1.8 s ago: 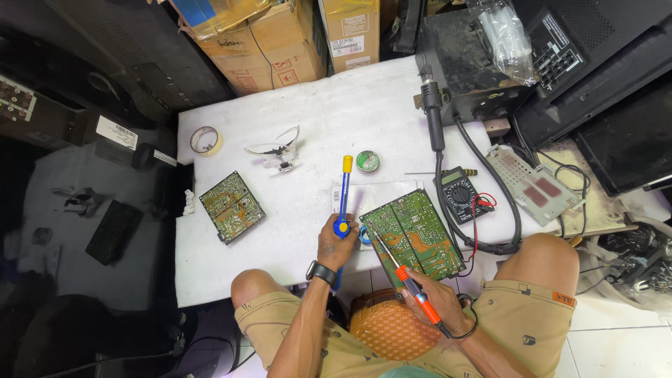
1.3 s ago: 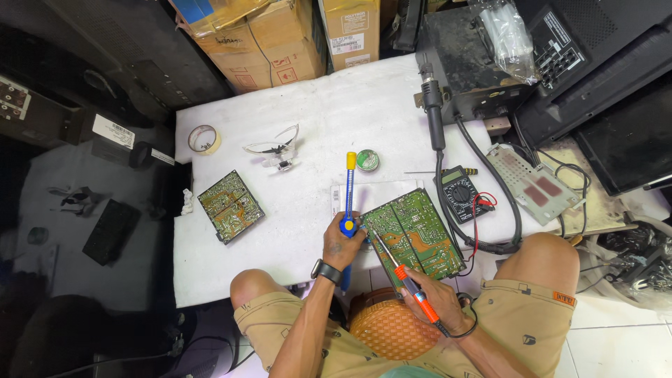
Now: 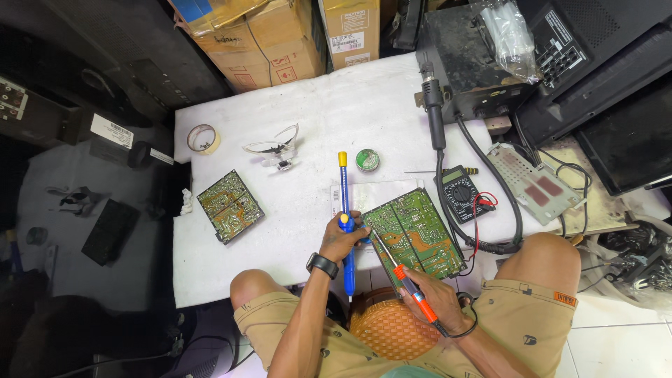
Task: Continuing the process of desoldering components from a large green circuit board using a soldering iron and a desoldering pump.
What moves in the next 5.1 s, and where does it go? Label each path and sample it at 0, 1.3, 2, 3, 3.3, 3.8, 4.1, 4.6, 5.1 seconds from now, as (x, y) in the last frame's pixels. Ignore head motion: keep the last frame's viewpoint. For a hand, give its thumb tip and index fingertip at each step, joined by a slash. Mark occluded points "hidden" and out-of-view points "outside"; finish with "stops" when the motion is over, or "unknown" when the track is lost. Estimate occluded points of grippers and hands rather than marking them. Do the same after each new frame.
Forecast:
blue and yellow desoldering pump: (346, 224) (337, 224) (402, 313) (348, 224) (320, 223) (313, 224) (315, 225) (314, 226) (327, 222)
orange soldering iron: (407, 282) (420, 281) (467, 274) (454, 263) (411, 265) (392, 270) (393, 269) (395, 269) (398, 287)
left hand: (369, 229)/(360, 216) (357, 229)/(346, 226) (403, 311)/(404, 301) (372, 221)/(365, 216) (321, 200)/(320, 203) (313, 205)/(314, 207) (317, 207)/(317, 208) (316, 207)/(314, 210) (345, 216)/(342, 212)
right hand: (402, 291)/(406, 271) (414, 292)/(419, 273) (471, 283)/(459, 259) (447, 266)/(451, 242) (402, 285)/(400, 267) (373, 282)/(378, 268) (380, 276)/(380, 270) (381, 276)/(382, 269) (392, 299)/(386, 291)

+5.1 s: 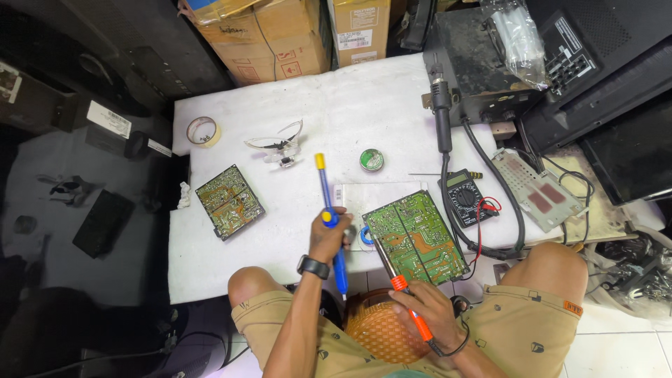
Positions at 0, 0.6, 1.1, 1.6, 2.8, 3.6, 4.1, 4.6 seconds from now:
blue and yellow desoldering pump: (332, 223) (345, 226) (345, 226) (345, 225) (346, 224) (338, 215) (348, 203) (356, 243)
left hand: (351, 216)/(347, 213) (365, 222)/(358, 216) (365, 222)/(358, 216) (365, 222)/(358, 216) (365, 221)/(359, 216) (352, 206)/(348, 202) (366, 211)/(353, 186) (386, 244)/(359, 226)

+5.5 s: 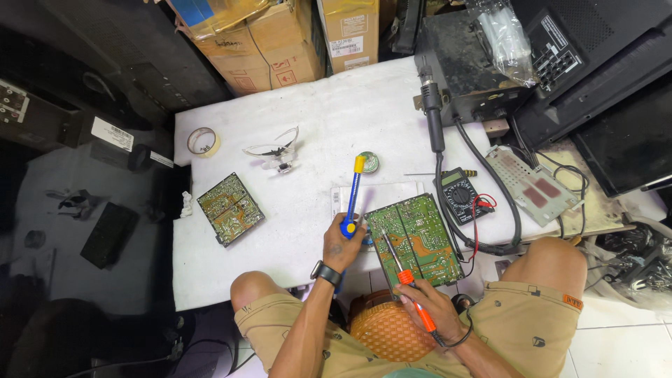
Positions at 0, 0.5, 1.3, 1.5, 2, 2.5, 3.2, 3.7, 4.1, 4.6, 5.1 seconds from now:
blue and yellow desoldering pump: (349, 226) (398, 271) (433, 340) (449, 319) (345, 216) (348, 219) (347, 220) stops
orange soldering iron: (411, 287) (509, 238) (477, 286) (492, 266) (417, 280) (407, 287) stops
left hand: (365, 225)/(357, 220) (396, 276)/(402, 259) (474, 335)/(473, 325) (478, 340)/(466, 310) (361, 212)/(360, 218) (364, 219)/(362, 221) (363, 220)/(360, 221) (362, 220)/(360, 221) (363, 220)/(361, 222) (362, 220)/(360, 221) (362, 227)/(359, 226)
right hand: (404, 299)/(398, 286) (495, 249)/(497, 233) (483, 296)/(468, 286) (505, 283)/(489, 266) (412, 296)/(409, 285) (402, 301)/(395, 288) stops

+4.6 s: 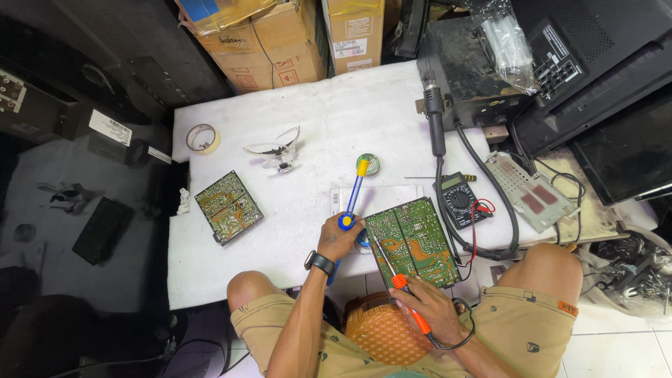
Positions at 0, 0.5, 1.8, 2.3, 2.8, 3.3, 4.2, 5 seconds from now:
blue and yellow desoldering pump: (346, 220) (346, 225) (347, 227) (353, 230) (359, 239) (357, 239) (354, 233) (354, 230)
orange soldering iron: (404, 290) (406, 290) (407, 290) (406, 288) (411, 262) (397, 248) (404, 289) (408, 291)
left hand: (363, 221)/(361, 223) (363, 229)/(360, 227) (357, 230)/(356, 229) (372, 233)/(369, 235) (381, 250)/(375, 244) (381, 251)/(373, 242) (365, 235)/(367, 219) (363, 235)/(366, 220)
right hand: (402, 299)/(392, 290) (401, 302)/(394, 291) (402, 302)/(394, 290) (403, 300)/(395, 289) (403, 275)/(398, 260) (392, 256)/(388, 250) (393, 306)/(394, 294) (399, 303)/(398, 295)

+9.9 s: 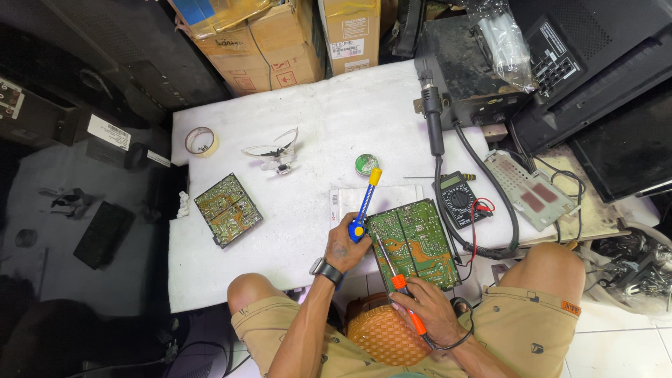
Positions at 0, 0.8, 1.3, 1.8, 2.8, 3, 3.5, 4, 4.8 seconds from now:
blue and yellow desoldering pump: (357, 229) (358, 227) (358, 227) (357, 227) (356, 227) (356, 227) (340, 225) (338, 223) (409, 332)
orange soldering iron: (403, 290) (406, 288) (406, 288) (406, 285) (406, 285) (406, 286) (405, 285) (414, 286) (456, 288)
left hand: (366, 237)/(364, 219) (368, 236)/(363, 220) (368, 236)/(364, 220) (366, 235)/(364, 220) (366, 234)/(364, 220) (365, 234)/(363, 220) (351, 229)/(349, 215) (350, 228)/(340, 208) (441, 344)/(439, 326)
right hand: (396, 301)/(393, 295) (400, 303)/(406, 279) (401, 303)/(406, 281) (402, 298)/(402, 277) (402, 299)/(404, 279) (401, 299)/(405, 280) (403, 297)/(405, 279) (409, 300)/(414, 279) (465, 303)/(454, 275)

